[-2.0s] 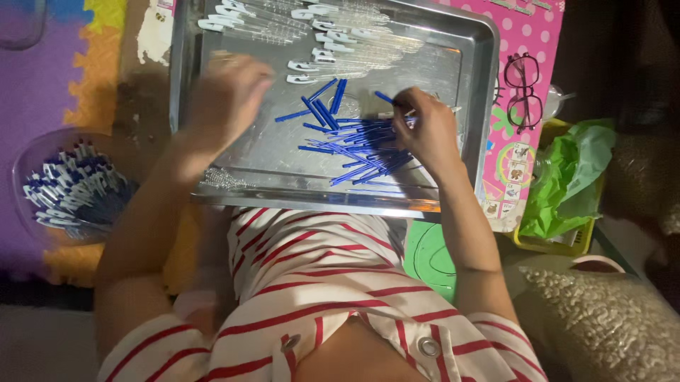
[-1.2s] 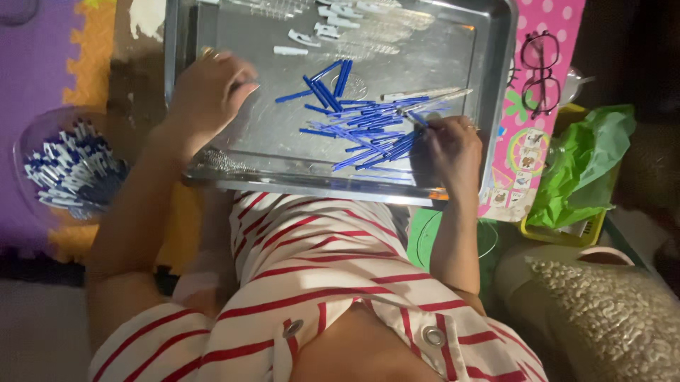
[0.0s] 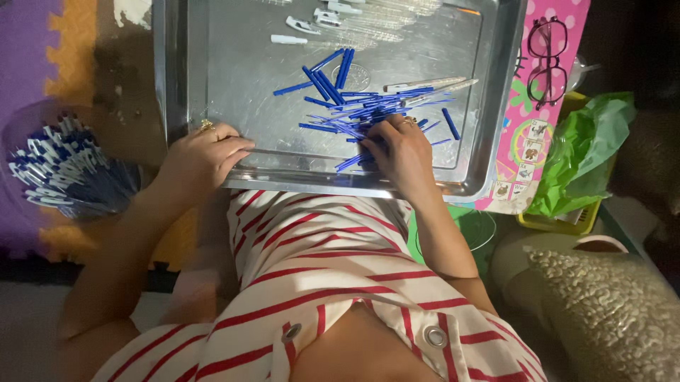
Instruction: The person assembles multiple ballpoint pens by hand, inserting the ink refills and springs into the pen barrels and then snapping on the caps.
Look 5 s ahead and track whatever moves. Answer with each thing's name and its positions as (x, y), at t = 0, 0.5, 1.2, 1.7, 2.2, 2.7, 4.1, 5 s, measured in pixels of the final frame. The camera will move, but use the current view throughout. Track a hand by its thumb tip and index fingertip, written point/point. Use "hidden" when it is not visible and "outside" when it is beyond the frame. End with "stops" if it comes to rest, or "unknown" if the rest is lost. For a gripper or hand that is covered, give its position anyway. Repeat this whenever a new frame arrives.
thin blue ink refill: hidden (424, 105) (427, 135) (409, 151) (493, 181) (485, 181) (471, 189) (475, 183)
clear pen barrel with white clip: (422, 85) (422, 85) (422, 85) (422, 85) (422, 85) (422, 85) (422, 85) (364, 76)
left hand: (248, 153)/(248, 146) (247, 138)/(245, 130) (353, 158)/(357, 151) (398, 169)/(402, 153) (412, 185)/(416, 174) (412, 181)/(419, 175) (367, 124)/(381, 118) (382, 66)/(372, 54)
right hand: (365, 143)/(371, 136) (420, 128)/(421, 123) (431, 159)/(428, 141) (414, 181)/(411, 159) (442, 185)/(463, 178) (443, 181)/(462, 178) (489, 184)/(484, 176) (490, 179)/(488, 174)

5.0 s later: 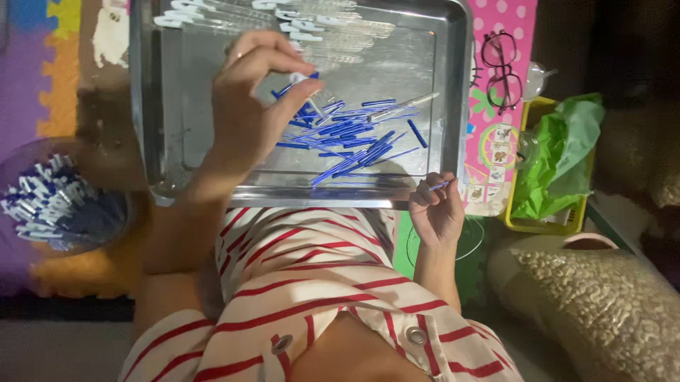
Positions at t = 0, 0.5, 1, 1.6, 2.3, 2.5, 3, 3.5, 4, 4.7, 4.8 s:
blue pen plunger tube: (418, 133) (418, 133) (418, 133) (418, 133) (418, 133) (416, 134) (404, 160) (386, 200) (404, 180) (417, 177) (414, 171)
thin blue ink refill: (439, 186) (412, 181) (407, 176) hidden hidden hidden hidden hidden hidden hidden hidden
clear pen barrel with white clip: (305, 91) (326, 184) (340, 184) (344, 177) (290, 180) (298, 182) (310, 188) (330, 189) (337, 185) (342, 187) (346, 188)
left hand: (321, 82)/(309, 72) (340, 187)/(350, 163) (340, 189)/(358, 174) (352, 181)/(367, 160) (295, 182)/(295, 160) (304, 186)/(303, 162) (336, 197)/(335, 178) (357, 189)/(355, 186) (359, 190)/(365, 178) (363, 199)/(369, 188) (364, 197)/(371, 192)
right hand: (453, 182)/(449, 176) (437, 178)/(425, 173) (422, 175)/(410, 169) (381, 173)/(375, 152) (428, 140)/(426, 130) (420, 139)/(422, 133) (405, 179)/(402, 176) (397, 211)/(396, 194) (422, 185)/(416, 169) (434, 181)/(430, 169) (431, 174)/(428, 162)

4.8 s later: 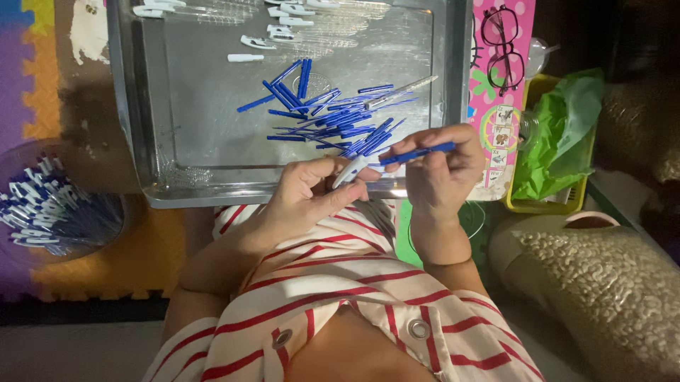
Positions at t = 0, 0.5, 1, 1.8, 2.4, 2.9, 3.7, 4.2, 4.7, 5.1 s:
blue pen plunger tube: (418, 154) (406, 149) (411, 147) (399, 143) (394, 141) (389, 140) (383, 140) (372, 140) (360, 140) (358, 138)
clear pen barrel with white clip: (346, 175) (355, 179) (370, 178) (369, 172) (366, 168) (363, 168) (366, 164) (353, 179) (344, 172) (349, 166)
left hand: (366, 184)/(373, 178) (371, 191)/(375, 194) (380, 190)/(399, 183) (381, 184)/(399, 179) (378, 184)/(377, 207) (380, 178)/(378, 198) (359, 187)/(378, 172) (356, 198)/(370, 176) (351, 195)/(366, 185) (348, 186)/(373, 157)
right hand: (436, 156)/(432, 143) (417, 148)/(418, 136) (411, 149)/(415, 142) (401, 148)/(403, 142) (417, 159)/(433, 126) (403, 164)/(396, 143) (361, 178)/(392, 126) (357, 195)/(379, 144) (353, 194)/(387, 136) (345, 182)/(383, 130)

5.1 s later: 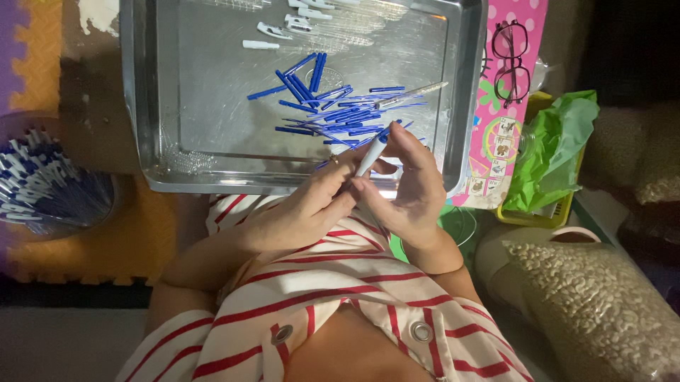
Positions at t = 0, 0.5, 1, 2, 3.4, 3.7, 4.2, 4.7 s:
blue pen plunger tube: (384, 136) (386, 133) (388, 127) (403, 126) (401, 124) (399, 126) (394, 108) hidden
clear pen barrel with white clip: (365, 163) (368, 158) (371, 152) (378, 153) (374, 156) (377, 151) (369, 139) hidden
left hand: (365, 183)/(392, 156) (358, 174)/(382, 152) (365, 174)/(384, 159) (371, 171)/(391, 152) (376, 180)/(394, 179) (369, 174)/(383, 173) (371, 168)/(379, 170) unknown
right hand: (358, 179)/(403, 130) (360, 169)/(397, 115) (353, 168)/(393, 106) (363, 171)/(428, 103) (374, 180)/(419, 107) (359, 168)/(394, 106) (386, 162)/(401, 87) (506, 134)/(530, 100)

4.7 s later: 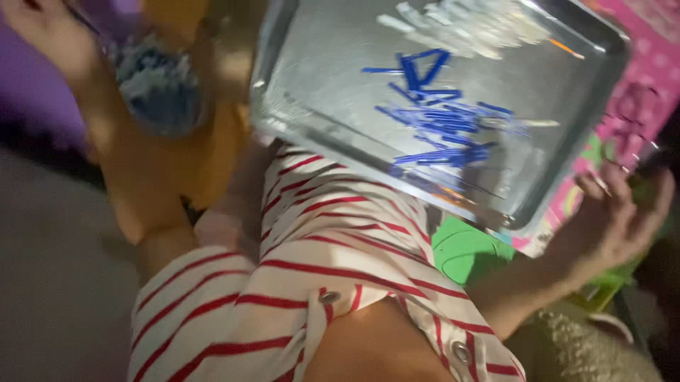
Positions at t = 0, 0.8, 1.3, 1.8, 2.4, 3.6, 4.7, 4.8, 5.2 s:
thin blue ink refill: hidden hidden hidden hidden hidden (543, 194) (471, 190) (465, 191) (454, 199)
right hand: (621, 203)/(662, 179) (586, 205)/(623, 183) (506, 149)/(515, 130) (462, 106)/(460, 108) (463, 129)/(470, 127) (516, 190)/(521, 189) (480, 201)/(477, 192) (479, 199)/(473, 190) (470, 201)/(457, 191)

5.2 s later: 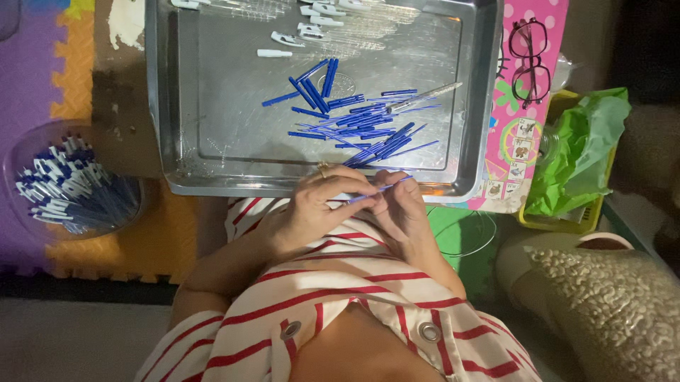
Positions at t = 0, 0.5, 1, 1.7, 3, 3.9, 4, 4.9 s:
thin blue ink refill: (377, 191) (447, 180) (448, 177) (451, 178) (420, 161) (460, 147) (454, 147) (418, 137)
clear pen barrel with white clip: (424, 97) (424, 97) (424, 97) (434, 91) (389, 169) (373, 177) stops
left hand: (372, 200)/(375, 191) (280, 114)/(280, 110) (279, 50)/(279, 35) (438, 88)/(434, 77) (364, 184)/(373, 159) (365, 185)/(381, 181) (365, 185)/(385, 183) (365, 182)/(383, 171)
right hand: (400, 184)/(387, 179) (466, 176)/(458, 167) (460, 172)/(458, 165) (467, 172)/(464, 165) (444, 151)/(431, 146) (490, 139)/(472, 137) (486, 140)/(468, 137) (405, 146)/(436, 114)

